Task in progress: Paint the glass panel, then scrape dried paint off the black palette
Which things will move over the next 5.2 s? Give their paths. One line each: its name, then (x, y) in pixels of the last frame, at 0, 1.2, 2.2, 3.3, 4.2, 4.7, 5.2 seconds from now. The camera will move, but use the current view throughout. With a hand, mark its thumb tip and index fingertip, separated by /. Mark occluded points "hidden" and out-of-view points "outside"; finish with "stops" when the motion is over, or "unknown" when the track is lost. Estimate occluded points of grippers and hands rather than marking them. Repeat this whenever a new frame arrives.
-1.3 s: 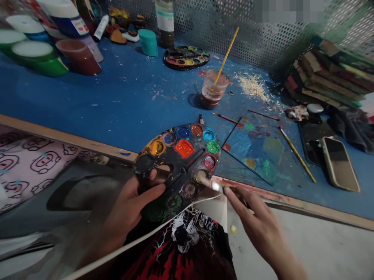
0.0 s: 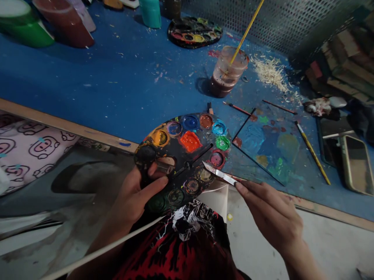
metal scraper knife with black handle: (237, 184) (240, 189) (236, 197) (224, 207) (220, 200) (244, 193) (274, 197)
right hand: (246, 196)/(233, 190) (253, 200)/(241, 188) (248, 205)/(237, 197) (234, 214)/(222, 207) (230, 207)/(220, 200) (246, 199)/(245, 196) (267, 202)/(275, 189)

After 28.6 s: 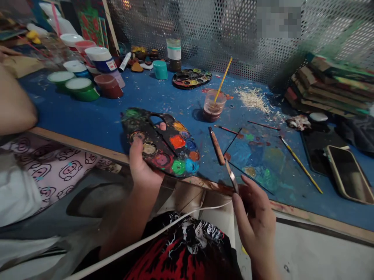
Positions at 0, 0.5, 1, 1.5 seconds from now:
black paint palette with bright colored wells: (160, 142) (174, 146) stops
metal scraper knife with black handle: (236, 187) (262, 199) (255, 188) (256, 205)
right hand: (234, 198)/(239, 180) (261, 208)/(260, 192) (253, 187)/(245, 186) (225, 180)/(224, 182)

